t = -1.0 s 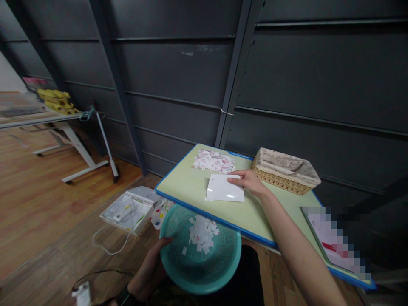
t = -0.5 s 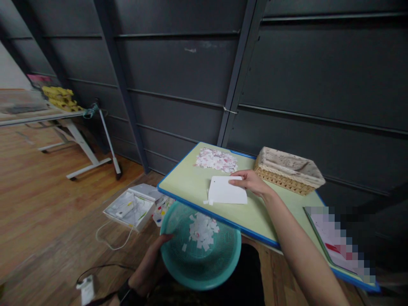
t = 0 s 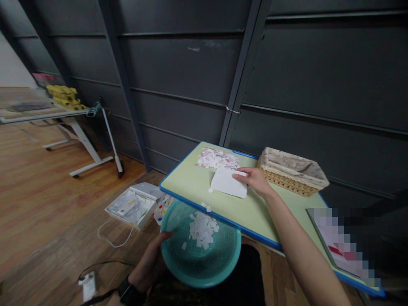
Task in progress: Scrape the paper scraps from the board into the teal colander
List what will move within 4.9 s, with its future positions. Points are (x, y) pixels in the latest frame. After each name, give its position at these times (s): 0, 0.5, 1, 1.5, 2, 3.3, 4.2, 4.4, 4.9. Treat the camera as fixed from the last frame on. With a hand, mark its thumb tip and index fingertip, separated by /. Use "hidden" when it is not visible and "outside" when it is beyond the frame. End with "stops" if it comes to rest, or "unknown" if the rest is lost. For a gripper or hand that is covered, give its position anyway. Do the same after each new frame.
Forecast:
white plastic scraper: (229, 183) (218, 198) (233, 177) (220, 199) (250, 168) (242, 168) (240, 175) (239, 172) (237, 171)
small bunch of paper scraps: hidden hidden hidden hidden hidden (228, 171) (221, 177) stops
right hand: (233, 176)/(233, 173) (222, 190)/(222, 188) (239, 168)/(239, 168) (222, 192)/(219, 192) (258, 163)/(259, 163) (248, 165)/(246, 163) (245, 167)/(243, 166) (245, 166)/(242, 164) (243, 166)/(239, 165)

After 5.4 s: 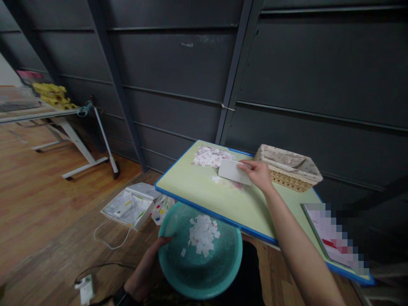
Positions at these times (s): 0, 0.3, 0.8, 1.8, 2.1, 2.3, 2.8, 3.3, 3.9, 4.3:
white plastic scraper: (234, 173) (232, 174) (228, 177) (229, 175) (232, 173) (230, 175) (232, 174) (229, 180) (231, 179) (230, 176)
small bunch of paper scraps: (216, 179) (214, 182) (211, 188) stops

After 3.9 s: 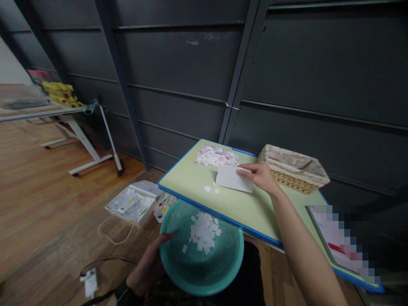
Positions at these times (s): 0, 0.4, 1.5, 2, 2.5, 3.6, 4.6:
white plastic scraper: (234, 178) (234, 176) (230, 189) (226, 184) (218, 190) (244, 161) (244, 162)
small bunch of paper scraps: (211, 189) (211, 189) (208, 194) (207, 194) (204, 200) hidden hidden
right hand: (239, 169)/(237, 167) (239, 168)/(238, 166) (233, 181)/(232, 180) (231, 176)/(232, 174) (223, 183)/(225, 184) (252, 158)/(250, 160) (253, 159)/(251, 162)

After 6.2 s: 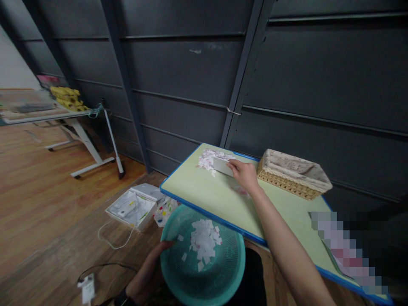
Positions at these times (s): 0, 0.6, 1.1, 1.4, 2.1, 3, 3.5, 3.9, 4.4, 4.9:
white plastic scraper: (223, 167) (222, 167) (222, 168) (225, 170) (228, 173) (224, 178) (229, 177) (227, 183) (221, 191) (223, 182)
small bunch of paper scraps: (213, 173) (213, 174) (213, 175) (214, 178) (213, 181) (209, 185) (208, 189) (206, 192) (203, 208) hidden
left hand: (175, 243)/(181, 239) (176, 243)/(181, 236) (177, 243)/(182, 236) (177, 241)/(184, 239) (177, 240)/(185, 239) (177, 239)/(173, 228) (176, 239)/(181, 231) stops
right hand: (229, 164)/(227, 162) (227, 164)/(225, 162) (228, 166)/(225, 164) (231, 165)/(228, 163) (233, 165)/(230, 165) (229, 168)/(227, 169) (232, 168)/(231, 170) (229, 174)/(229, 176) (224, 181)/(223, 182) (226, 174)/(225, 175)

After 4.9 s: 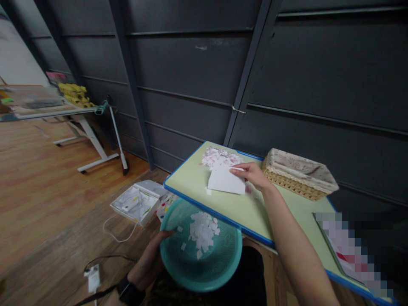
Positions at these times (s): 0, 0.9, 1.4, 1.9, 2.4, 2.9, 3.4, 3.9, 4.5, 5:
white plastic scraper: (226, 180) (221, 193) (234, 173) (232, 174) (226, 175) (227, 177) (224, 180) (224, 181) (228, 181) (223, 181)
right hand: (229, 172)/(228, 173) (224, 182)/(222, 183) (240, 162)/(238, 163) (237, 163)/(234, 163) (231, 165)/(229, 164) (231, 168)/(229, 167) (228, 170)/(226, 170) (226, 170)/(225, 170) (230, 170)/(228, 171) (226, 170)/(224, 171)

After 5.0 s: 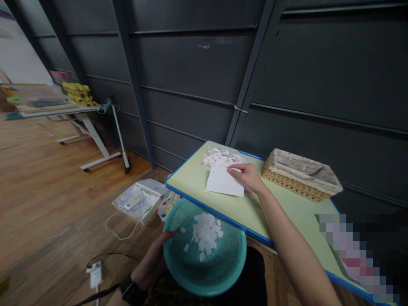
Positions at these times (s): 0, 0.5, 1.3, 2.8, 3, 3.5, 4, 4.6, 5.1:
white plastic scraper: (224, 181) (223, 182) (242, 176) (247, 182) (244, 184) (242, 184) (226, 195) (228, 190) (237, 171)
right hand: (228, 170)/(226, 171) (226, 170)/(224, 171) (245, 166)/(242, 167) (247, 168)/(244, 171) (244, 171)/(242, 173) (240, 172)/(238, 174) (225, 183)/(223, 184) (238, 182)/(241, 186) (247, 165)/(247, 166)

